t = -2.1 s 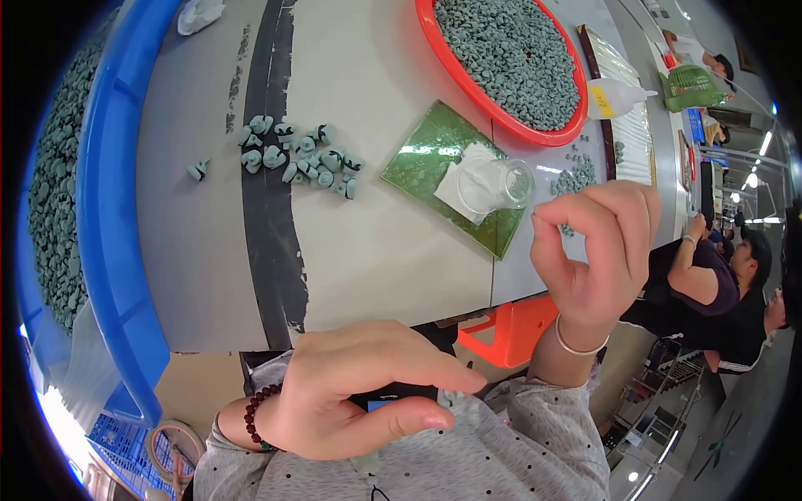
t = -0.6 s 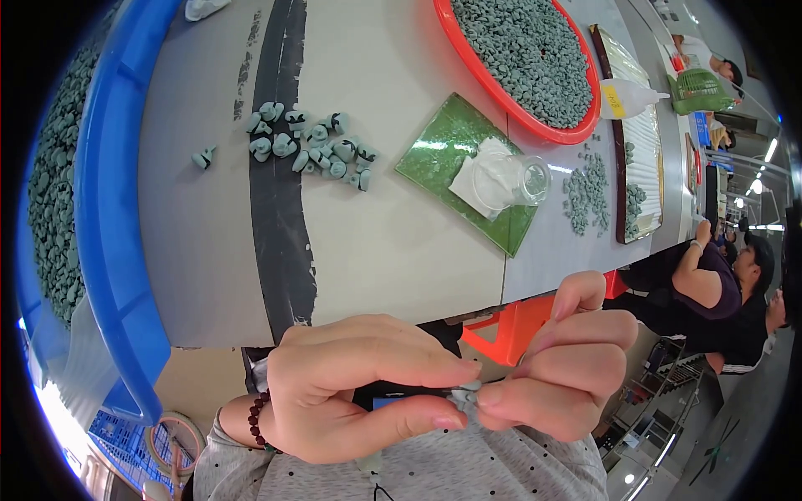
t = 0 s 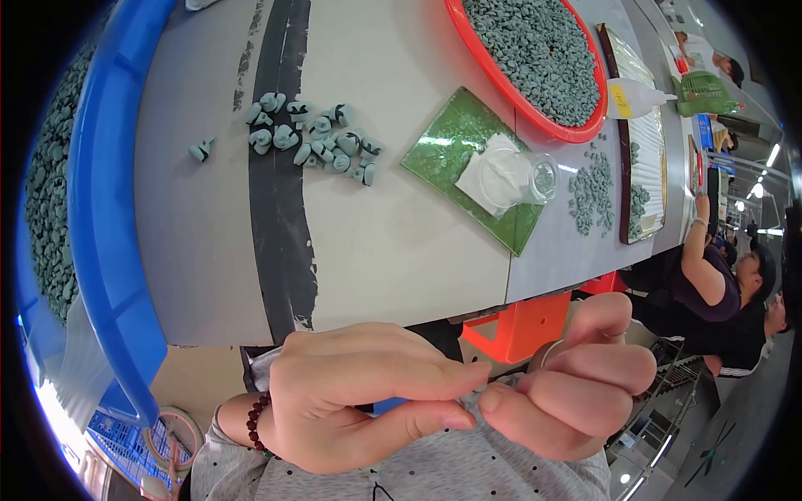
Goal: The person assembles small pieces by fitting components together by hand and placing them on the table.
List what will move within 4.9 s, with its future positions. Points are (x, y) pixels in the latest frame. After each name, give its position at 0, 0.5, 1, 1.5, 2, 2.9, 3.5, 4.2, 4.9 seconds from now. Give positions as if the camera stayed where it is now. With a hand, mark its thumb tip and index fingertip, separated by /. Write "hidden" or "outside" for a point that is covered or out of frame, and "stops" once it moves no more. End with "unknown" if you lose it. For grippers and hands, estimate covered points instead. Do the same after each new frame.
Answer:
grey-green figurine with black markings: (471, 403) (490, 408) (625, 275) (660, 221) hidden hidden hidden hidden hidden
grey-green figurine with black markings: hidden hidden hidden hidden (271, 176) hidden hidden (451, 373) (459, 382)
tiny grey-green component: hidden hidden hidden hidden (600, 230) (492, 369) (510, 365) (531, 359) (551, 202)
left hand: (455, 422)/(462, 374) (470, 424)/(475, 388) (441, 374)/(423, 311) (261, 206)/(277, 171) (271, 191)/(264, 160) (480, 385)/(461, 359) (454, 398)/(449, 386) (464, 402)/(478, 382) (441, 392)/(469, 357)
right hand: (478, 380)/(468, 399) (485, 395)/(516, 409) (558, 323)/(566, 319) (657, 233)/(660, 219) (603, 244)/(610, 236) (486, 367)/(496, 360) (456, 401)/(477, 381) (526, 356)/(551, 339) (567, 207)/(578, 196)

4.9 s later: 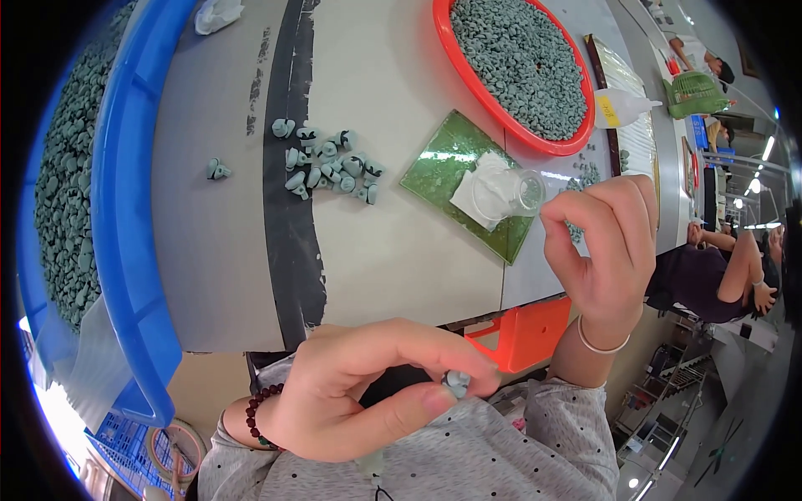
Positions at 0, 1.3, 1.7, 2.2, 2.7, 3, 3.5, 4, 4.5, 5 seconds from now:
grey-green figurine with black markings: (456, 383) (470, 406) (469, 398) (474, 400) (480, 398) (577, 297) (622, 229) hidden hidden hidden
grey-green figurine with black markings: (218, 169) (218, 169) (218, 169) (218, 169) (218, 169) (218, 169) (228, 186) (237, 201) hidden hidden
tiny grey-green component: (541, 213) (480, 400) hidden hidden hidden hidden hidden hidden hidden hidden
tiny grey-green component: hidden hidden hidden hidden hidden hidden hidden (612, 236) (566, 308) (481, 402)
left hand: (439, 393)/(466, 359) (450, 415)/(460, 374) (450, 404)/(465, 366) (454, 404)/(470, 367) (450, 405)/(469, 374) (465, 410)/(463, 364) (258, 211)/(283, 145) (227, 209)/(228, 184) (442, 398)/(469, 389) (461, 409)/(470, 396)
right hand: (558, 216)/(566, 205) (470, 384)/(483, 386) (488, 389)/(491, 388) (480, 376)/(489, 385) (470, 413)/(505, 394) (469, 375)/(468, 381) (627, 238)/(632, 225) (602, 248)/(611, 241) (601, 296)/(609, 294) (481, 395)/(499, 404)

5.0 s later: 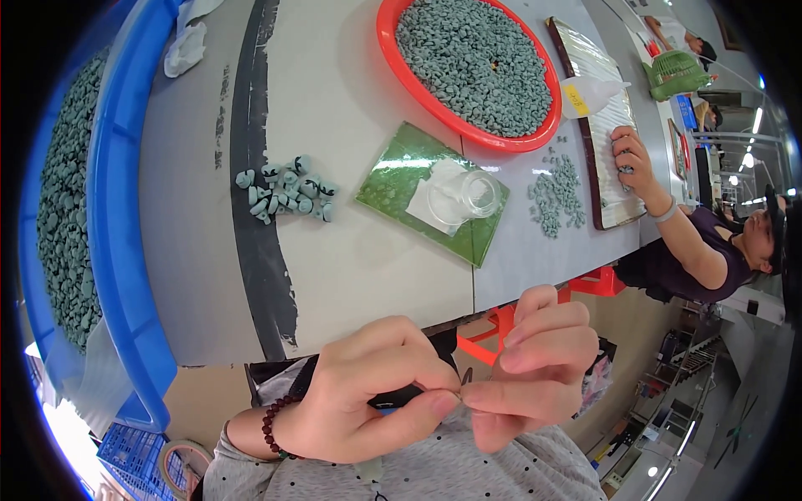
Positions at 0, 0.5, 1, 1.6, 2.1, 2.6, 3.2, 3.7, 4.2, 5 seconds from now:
grey-green figurine with black markings: hidden hidden hidden hidden (412, 371) (419, 364) (426, 355) (396, 415) (356, 448) (341, 444)
tiny grey-green component: (460, 395) (449, 410) hidden hidden (508, 205) (498, 204) (180, 197) (180, 197) hidden hidden
left hand: (438, 401)/(447, 388) (444, 389)/(433, 383) (449, 384)/(435, 381) (428, 381)/(435, 374) (409, 380)/(421, 351) (408, 392)/(413, 367) (408, 375)/(412, 334) (383, 421)/(396, 395) (353, 450)/(361, 432) (339, 444)/(346, 425)
right hand: (458, 386)/(470, 392) (437, 395)/(452, 390) (457, 377)/(463, 376) (489, 340)/(506, 327) (521, 211)/(530, 197) (520, 212)/(524, 199) (491, 293)/(509, 292) (363, 239)/(322, 223) (232, 179)/(211, 170) (227, 181)/(215, 172)

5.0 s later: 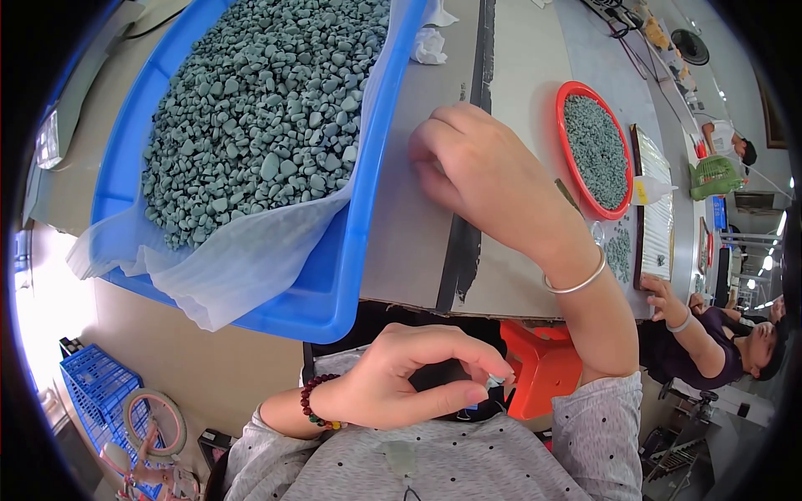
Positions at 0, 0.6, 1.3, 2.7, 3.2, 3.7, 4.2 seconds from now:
grey-green figurine with black markings: (495, 382) (474, 374) hidden (538, 366) (542, 361) (543, 362) (550, 360)
left hand: (474, 392)/(492, 371) (464, 392)/(477, 357) (498, 361)/(517, 356) (525, 383)/(536, 342) (530, 372)/(534, 343) (529, 376)/(537, 347) (531, 376)/(548, 346)
right hand: (436, 167)/(435, 156) (628, 252)/(639, 244) unknown

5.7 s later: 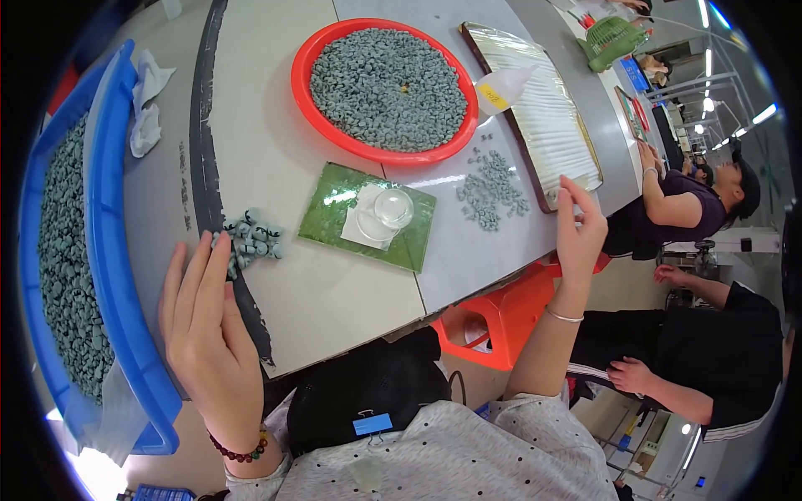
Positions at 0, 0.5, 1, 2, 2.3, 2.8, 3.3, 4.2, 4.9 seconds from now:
grey-green figurine with black markings: hidden hidden hidden (354, 388) (355, 389) (347, 389) (357, 399) (364, 398) (370, 385)
tiny grey-green component: hidden (522, 222) hidden hidden hidden (434, 223) (424, 218) (422, 375) (408, 411)
left hand: (219, 287)/(217, 244) (225, 289)/(220, 285) (340, 425)/(334, 410) (373, 389)/(364, 391) (372, 395)/(369, 389) (339, 396)/(354, 377) (357, 409)/(357, 389) (356, 403)/(371, 390) (376, 413)/(350, 389)
right hand: (569, 191)/(567, 182) (526, 231)/(528, 220) (511, 272)/(510, 273) (390, 381)/(388, 374) (389, 386)/(390, 373) (449, 219)/(444, 210) (441, 215)/(435, 206) (410, 379)/(411, 365) (401, 404)/(404, 397)

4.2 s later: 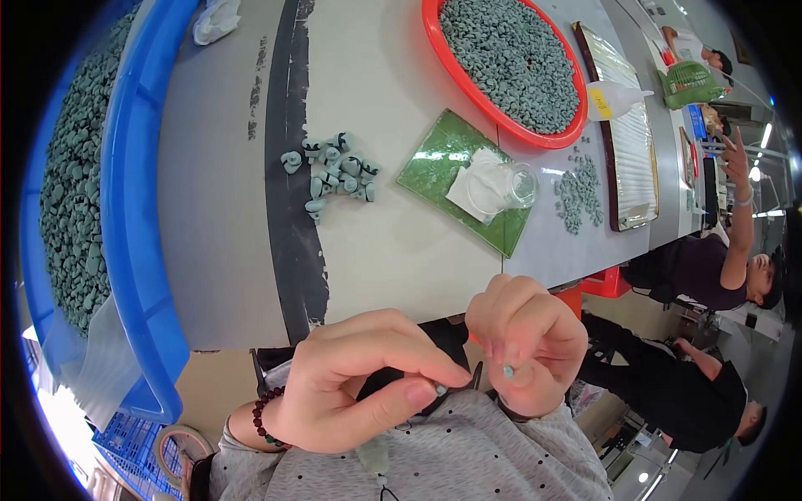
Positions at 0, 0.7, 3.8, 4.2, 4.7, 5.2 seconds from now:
grey-green figurine with black markings: (441, 390) (450, 375) hidden hidden hidden hidden
grey-green figurine with black markings: hidden hidden hidden (438, 370) (444, 392) (435, 385)
tiny grey-green component: (509, 372) (482, 409) hidden hidden hidden hidden
left hand: (434, 395)/(447, 380) (446, 406)/(431, 378) (282, 214)/(285, 189) (427, 375)/(451, 361) (437, 408)/(444, 373) (440, 398)/(443, 380)
right hand: (492, 374)/(502, 360) (469, 399)/(490, 394) (603, 249)/(610, 234) (596, 261)/(600, 250) (586, 254)/(592, 243) (580, 240)/(585, 234)

